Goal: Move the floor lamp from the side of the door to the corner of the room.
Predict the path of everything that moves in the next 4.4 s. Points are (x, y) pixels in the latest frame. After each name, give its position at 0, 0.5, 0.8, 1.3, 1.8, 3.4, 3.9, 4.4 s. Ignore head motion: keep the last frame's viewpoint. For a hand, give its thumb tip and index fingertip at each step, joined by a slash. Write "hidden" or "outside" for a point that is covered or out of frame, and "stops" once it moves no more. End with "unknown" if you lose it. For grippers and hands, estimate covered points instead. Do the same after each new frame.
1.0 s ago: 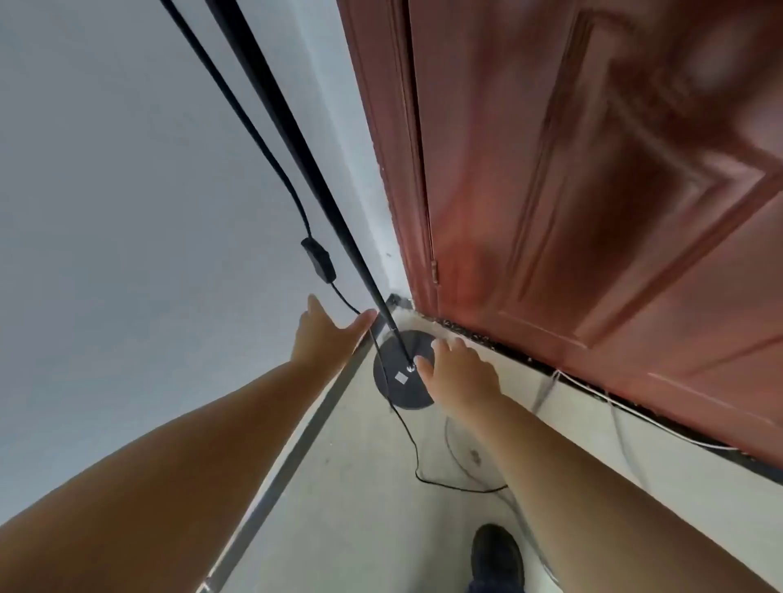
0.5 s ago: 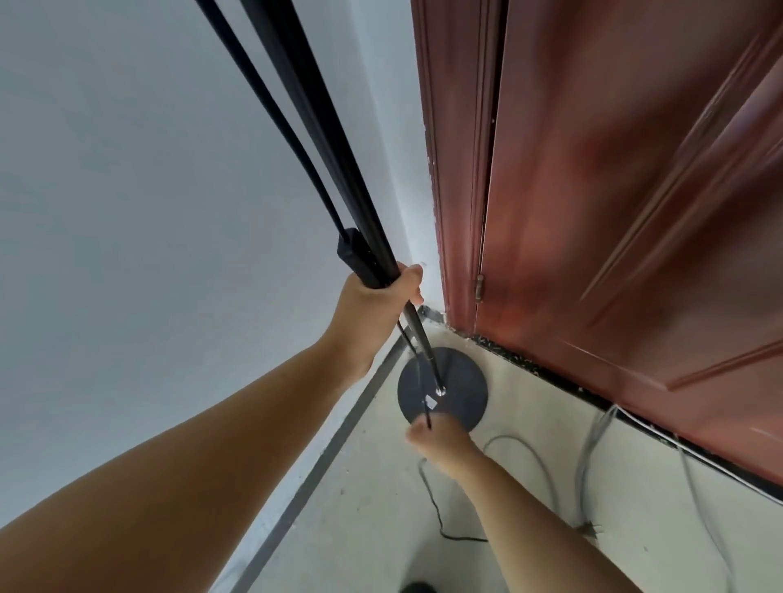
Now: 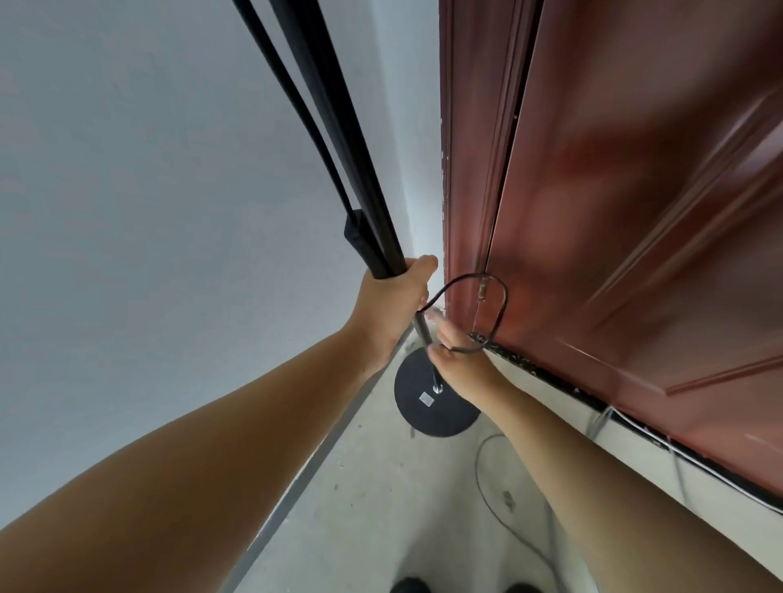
black floor lamp: (391, 248) (290, 304) outside hidden hidden hidden hidden hidden
black lamp power cord: (495, 279) (449, 274) hidden hidden hidden hidden hidden hidden
left hand: (431, 263)/(419, 288) (356, 329)/(301, 363) unknown
right hand: (429, 344)/(412, 324) (367, 385)/(382, 401) outside unknown

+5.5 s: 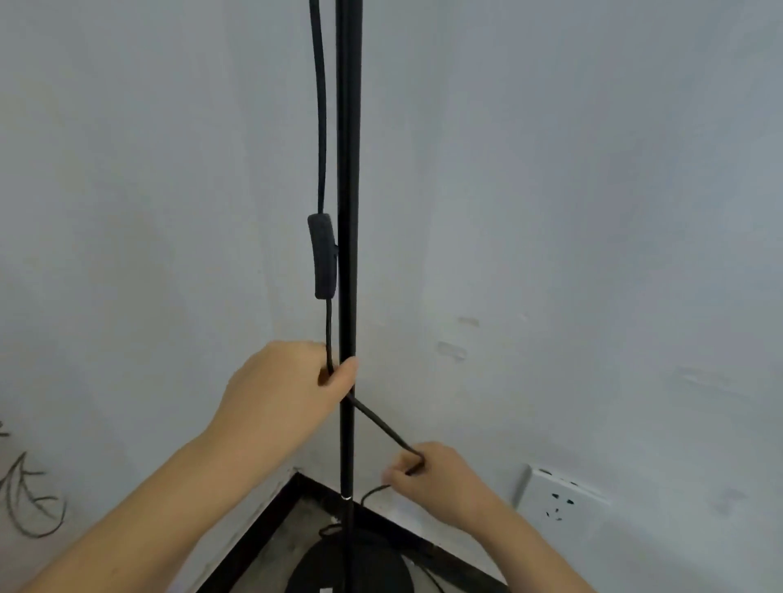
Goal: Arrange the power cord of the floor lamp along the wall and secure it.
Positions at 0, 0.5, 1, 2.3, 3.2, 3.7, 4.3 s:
black lamp power cord: (382, 424) (472, 365) (452, 348) (609, 387) (618, 363) (615, 359) (603, 352)
left hand: (355, 354)/(329, 398) (432, 347)/(444, 361) (435, 345)/(448, 369) (580, 374)/(610, 399) (711, 483)/(730, 478) (727, 469)/(731, 500) (654, 463)/(656, 494)
right hand: (384, 469)/(388, 486) (506, 372)/(502, 390) (476, 343)/(498, 369) (725, 370)/(763, 413) (700, 536)/(674, 563) (749, 515)/(759, 569) (661, 531)/(635, 548)

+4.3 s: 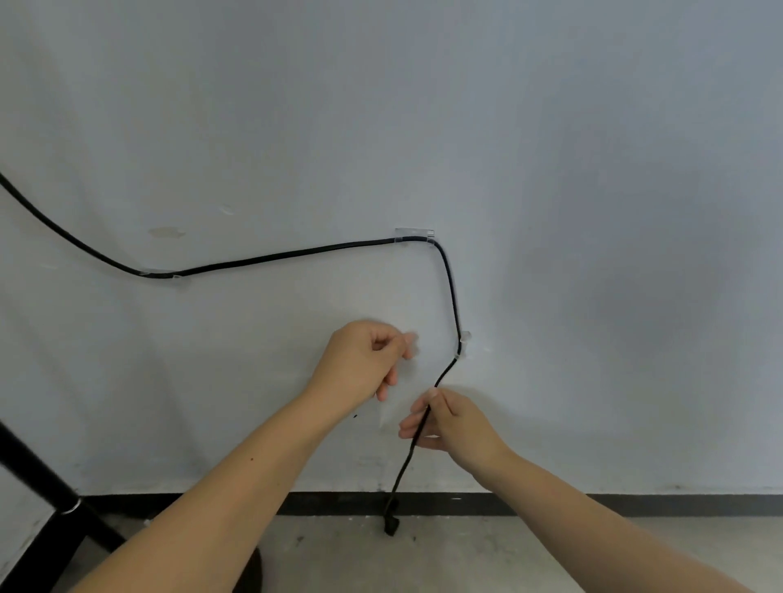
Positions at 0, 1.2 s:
black lamp power cord: (361, 245) (390, 218)
left hand: (406, 333)/(410, 360) (354, 469)/(357, 491)
right hand: (429, 389)/(411, 413) (400, 452)/(394, 470)

